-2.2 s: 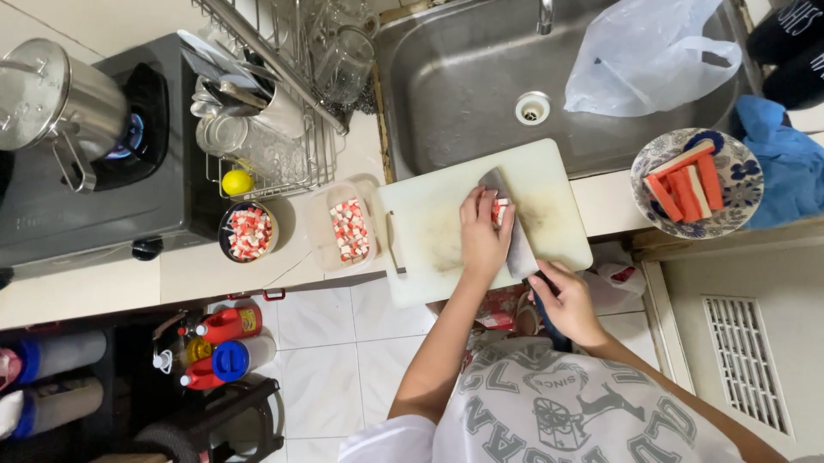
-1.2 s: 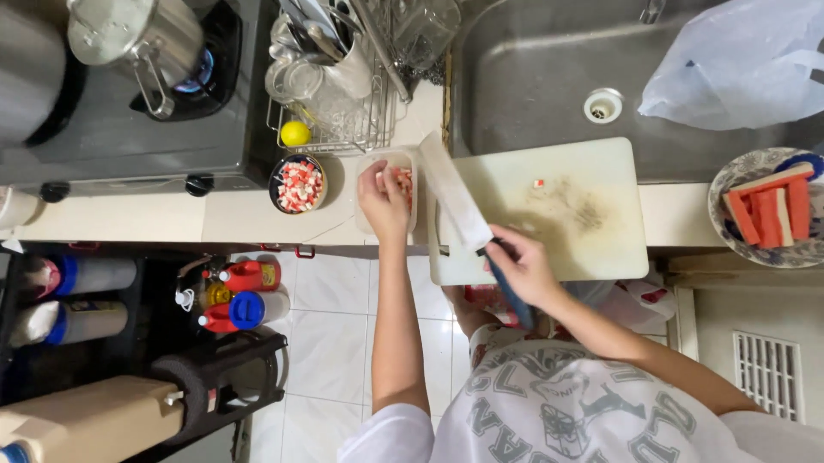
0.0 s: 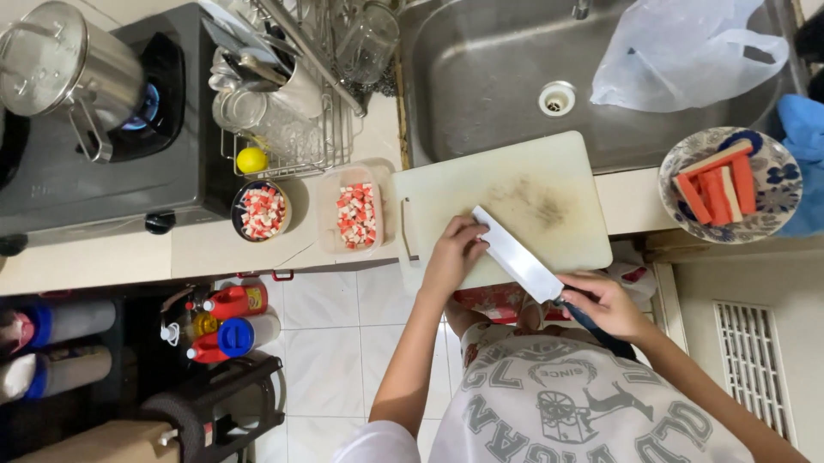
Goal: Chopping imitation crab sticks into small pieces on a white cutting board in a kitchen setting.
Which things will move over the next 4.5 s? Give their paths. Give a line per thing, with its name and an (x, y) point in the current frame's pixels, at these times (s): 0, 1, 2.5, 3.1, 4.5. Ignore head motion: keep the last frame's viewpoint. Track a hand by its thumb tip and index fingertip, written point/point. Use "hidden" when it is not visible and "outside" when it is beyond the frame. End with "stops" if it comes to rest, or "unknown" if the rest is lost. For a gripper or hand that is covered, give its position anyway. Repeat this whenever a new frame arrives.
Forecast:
cleaver knife with dark handle: (538, 279) (539, 212) (531, 227) (526, 228) (562, 259)
red and white crab stick: (716, 158) (735, 148) (501, 203) (500, 207) hidden
red and white crab stick: hidden hidden (724, 154) (724, 154) (565, 164)
left hand: (487, 245)/(485, 231) (715, 162)/(722, 141) (504, 212)/(492, 189) (504, 213)/(491, 194) (581, 179)/(567, 161)
right hand: (563, 294)/(551, 271) (566, 266)/(562, 246) (556, 267)/(538, 226) (550, 269)/(534, 240) (563, 278)/(557, 241)

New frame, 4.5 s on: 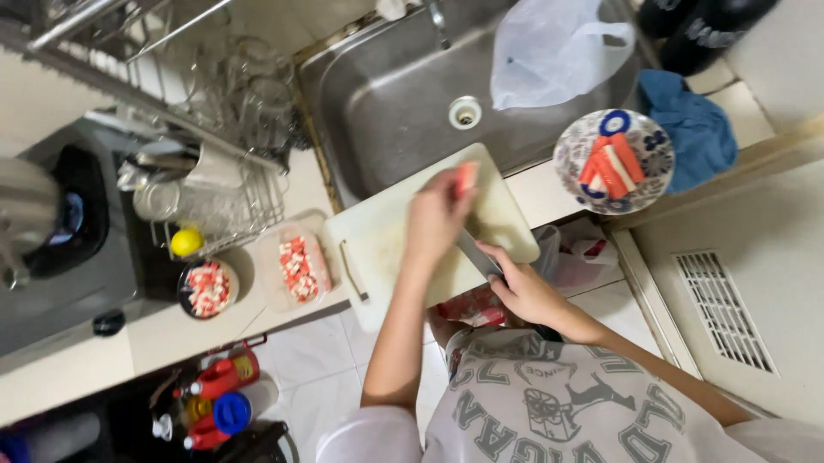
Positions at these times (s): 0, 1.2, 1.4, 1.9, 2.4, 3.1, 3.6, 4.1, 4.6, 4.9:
cleaver knife with dark handle: (487, 265) (428, 248) (433, 252) (461, 235) (451, 222) (455, 230) (457, 252) (432, 250) (425, 243) (441, 246)
red and white crab stick: (463, 180) (412, 238) (414, 236) (426, 224) stops
red and white crab stick: hidden hidden hidden (607, 164) (620, 171) (603, 145) (417, 236) (417, 236) (413, 233) (425, 233)
left hand: (479, 191)/(465, 177) (416, 238)/(399, 223) (416, 236)/(400, 222) (415, 215)/(401, 205) (617, 167)/(628, 164) (634, 175)/(625, 166) (429, 232)/(401, 218) (424, 240)/(407, 221) (423, 240)/(406, 221) (433, 238)/(415, 220)
right hand: (493, 282)/(479, 250) (456, 285)/(441, 262) (456, 283)/(437, 255) (483, 265)/(468, 240) (486, 271)/(487, 271) (489, 280)/(484, 264) (477, 280)/(454, 241) (460, 281)/(435, 243) (458, 285)/(431, 248) (470, 282)/(446, 248)

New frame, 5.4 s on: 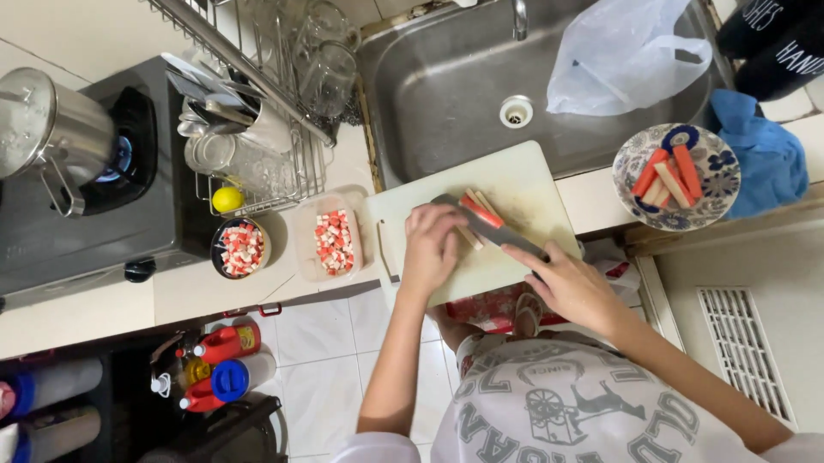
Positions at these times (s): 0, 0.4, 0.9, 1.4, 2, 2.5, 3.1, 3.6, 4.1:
cleaver knife with dark handle: (515, 242) (507, 254) (543, 245) (552, 236) (519, 242) (508, 236) (493, 226) (494, 228) (496, 234)
red and white crab stick: (484, 207) (484, 207) (484, 207) (486, 219) (478, 226) (483, 219) (477, 220) stops
red and white crab stick: (469, 234) (471, 232) (475, 229) (488, 227) (481, 233) (484, 227) (479, 226) (477, 229) (474, 231)
left hand: (451, 233)/(466, 225) (474, 231)/(479, 235) (443, 215)/(456, 170) (498, 238)/(471, 211) (493, 246)/(482, 208) (490, 235)/(472, 205) (486, 230)/(471, 204) (489, 237)/(463, 204) (478, 235)/(465, 213)
right hand: (534, 277)/(508, 248) (519, 289)/(501, 261) (545, 277)/(541, 235) (554, 270)/(554, 232) (527, 272)/(520, 233) (518, 273)/(515, 247) (519, 269)/(501, 234) stops

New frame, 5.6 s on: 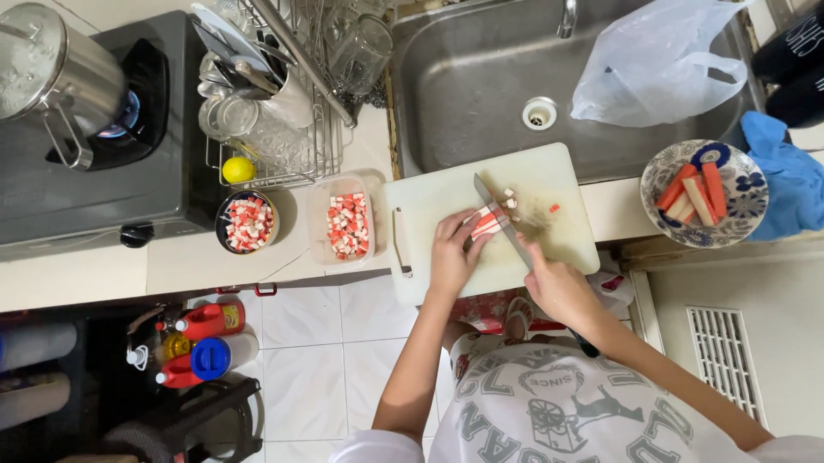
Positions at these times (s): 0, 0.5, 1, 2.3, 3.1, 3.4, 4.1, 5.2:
cleaver knife with dark handle: (515, 238) (511, 233) (511, 234) (503, 241) (502, 247) (497, 247) (497, 248) (530, 257)
left hand: (493, 235)/(479, 214) (493, 235)/(480, 214) (491, 234)/(486, 221) (488, 236)/(480, 224) (486, 239)/(477, 226) (485, 238)/(478, 228) (479, 239)/(472, 232) (482, 226)/(481, 222)
right hand: (533, 279)/(527, 257) (536, 278)/(523, 246) (534, 279)/(523, 249) (527, 285)/(512, 250) (526, 291)/(511, 253) (517, 289)/(504, 257) (521, 290)/(505, 256) (549, 286)/(533, 250)

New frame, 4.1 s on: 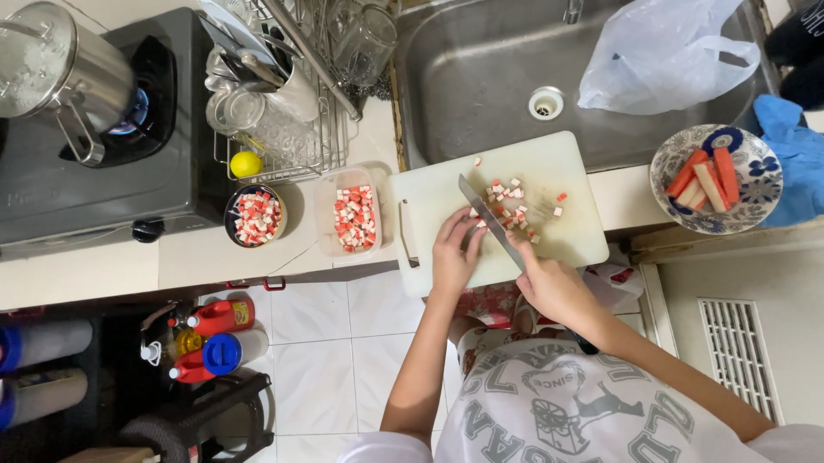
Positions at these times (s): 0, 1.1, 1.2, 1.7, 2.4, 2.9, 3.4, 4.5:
cleaver knife with dark handle: (503, 238) (537, 247) (542, 243) (552, 258) (614, 253) (551, 260) (513, 268) (402, 253)
heap of crab stick cubes: (507, 206) (507, 206) (507, 206) (507, 206) (525, 210) (522, 214) (500, 210) (347, 228)
left hand: (485, 230)/(479, 223) (489, 216)/(488, 213) (481, 206)/(479, 202) (522, 225)/(515, 219) (517, 212)/(518, 187) (553, 244)/(532, 176) (511, 202)/(505, 193) (354, 208)/(350, 197)
right hand: (528, 280)/(512, 246) (557, 275)/(541, 239) (563, 275)/(547, 238) (571, 294)/(555, 268) (632, 282)/(627, 252) (570, 279)/(569, 259) (527, 280)/(525, 259) (414, 252)/(403, 235)

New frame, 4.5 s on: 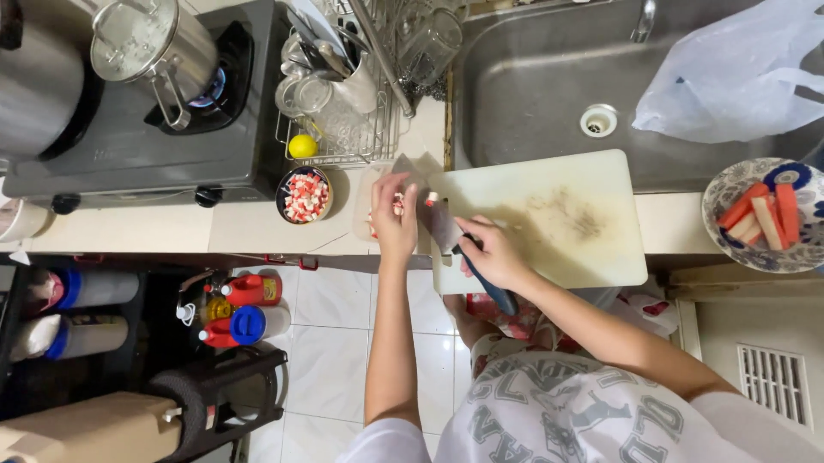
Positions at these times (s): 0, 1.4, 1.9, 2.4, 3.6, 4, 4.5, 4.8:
cleaver knife with dark handle: (449, 234) (639, 253) (623, 261) (605, 219) (634, 268) (631, 255) (646, 242) (629, 231)
bunch of crab sticks: (762, 216) (762, 216) (762, 216) (773, 219) (617, 170) (534, 192) (524, 182) (524, 182)
left hand: (410, 185)/(407, 174) (457, 200)/(459, 185) (719, 202)/(741, 188) (759, 241)/(776, 196) (610, 185)/(611, 168) (530, 206)/(530, 192) (569, 220)/(593, 199) (599, 229)/(597, 204)
right hand: (462, 235)/(453, 218) (654, 278)/(655, 252) (640, 283)/(638, 258) (628, 295)/(628, 267) (651, 299)/(652, 272) (639, 279)/(650, 254) (654, 269)/(658, 233) (640, 270)/(632, 220)

